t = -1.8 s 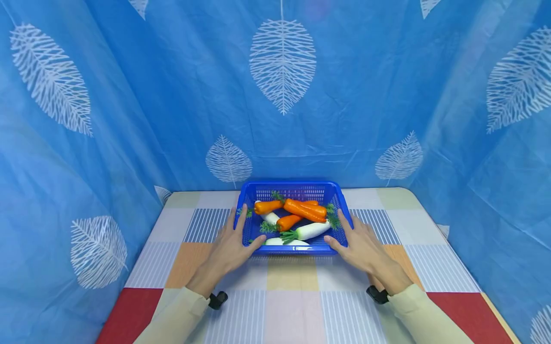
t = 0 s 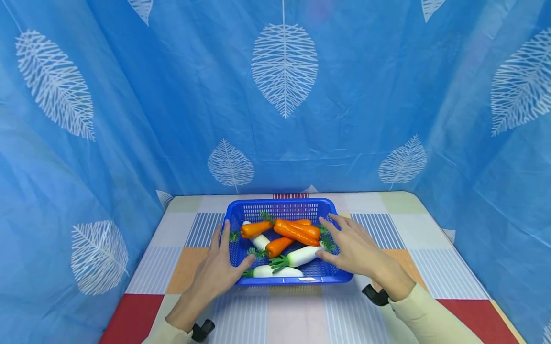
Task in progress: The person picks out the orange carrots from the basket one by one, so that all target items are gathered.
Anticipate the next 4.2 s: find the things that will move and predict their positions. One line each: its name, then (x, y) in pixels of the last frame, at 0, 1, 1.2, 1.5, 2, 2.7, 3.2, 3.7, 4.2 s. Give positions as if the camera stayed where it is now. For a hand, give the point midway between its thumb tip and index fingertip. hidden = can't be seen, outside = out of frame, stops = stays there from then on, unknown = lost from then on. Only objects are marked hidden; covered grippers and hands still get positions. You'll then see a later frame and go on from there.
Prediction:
orange carrot: (294, 233) (286, 235) (285, 235) (287, 236) (292, 236) (323, 221) (352, 228) (360, 244) (357, 250)
right hand: (320, 237) (281, 228) (281, 230) (281, 231) (284, 223) (319, 203) (350, 209) (359, 227) (359, 233)

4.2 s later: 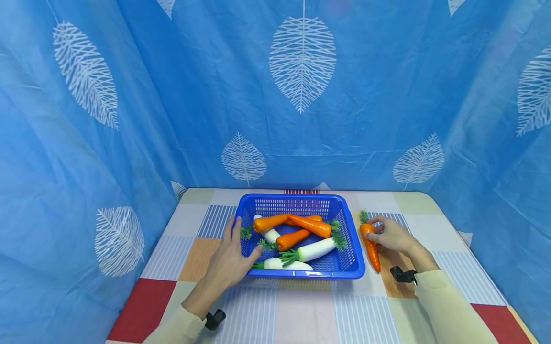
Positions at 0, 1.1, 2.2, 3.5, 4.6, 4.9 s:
orange carrot: (371, 246) (382, 247) stops
orange carrot: (312, 226) (312, 226) (312, 227) (316, 217) (337, 212) (341, 213)
right hand: (371, 232) (366, 213) (298, 219) (305, 212) (336, 206) (344, 210)

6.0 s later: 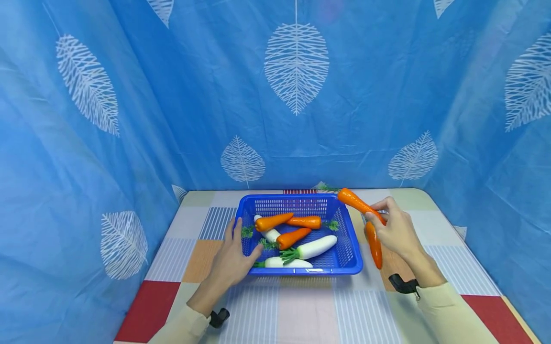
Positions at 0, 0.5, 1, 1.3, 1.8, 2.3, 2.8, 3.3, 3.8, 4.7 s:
orange carrot: (359, 204) (379, 211) (391, 218) (395, 225) (392, 233) (390, 241) stops
right hand: (372, 213) (389, 213) (401, 224) (404, 229) (402, 235) (396, 243) (398, 240) (383, 223) (342, 206) (275, 217)

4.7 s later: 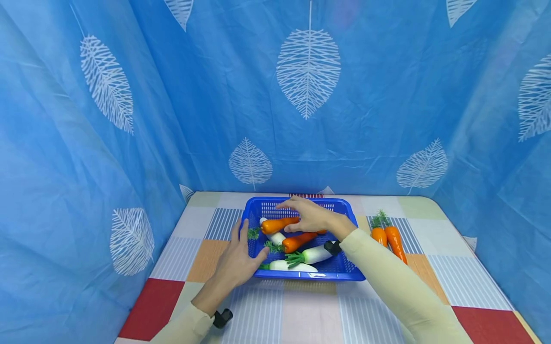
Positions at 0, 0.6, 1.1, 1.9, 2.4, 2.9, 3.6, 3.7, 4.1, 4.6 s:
orange carrot: (278, 225) (277, 225) (280, 223) (296, 217) (310, 210) (331, 208) (372, 218) (377, 218) (398, 224) (415, 237)
right hand: (282, 220) (269, 229) (272, 227) (287, 220) (301, 212) (319, 203) (356, 203) (362, 203) (387, 207) (407, 221)

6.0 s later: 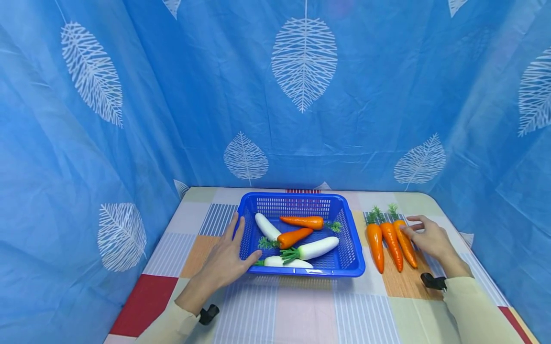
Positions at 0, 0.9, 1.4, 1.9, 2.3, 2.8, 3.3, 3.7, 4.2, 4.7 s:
right hand: (410, 223) (399, 213) (370, 210) (339, 214) (316, 224) (297, 233) (287, 239) stops

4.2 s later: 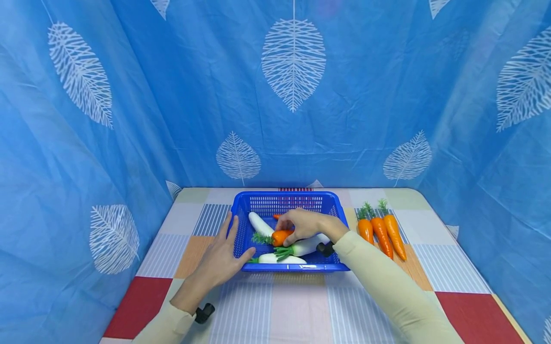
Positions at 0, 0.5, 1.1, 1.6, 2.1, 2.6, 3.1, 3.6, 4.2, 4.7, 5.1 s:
orange carrot: (288, 235) (288, 233) (293, 226) (303, 216) (321, 210) (344, 206) (369, 208) (398, 220) (409, 230) stops
right hand: (282, 242) (282, 238) (288, 229) (298, 217) (315, 211) (339, 204) (365, 205) (395, 210) (410, 219) (414, 222) (414, 224)

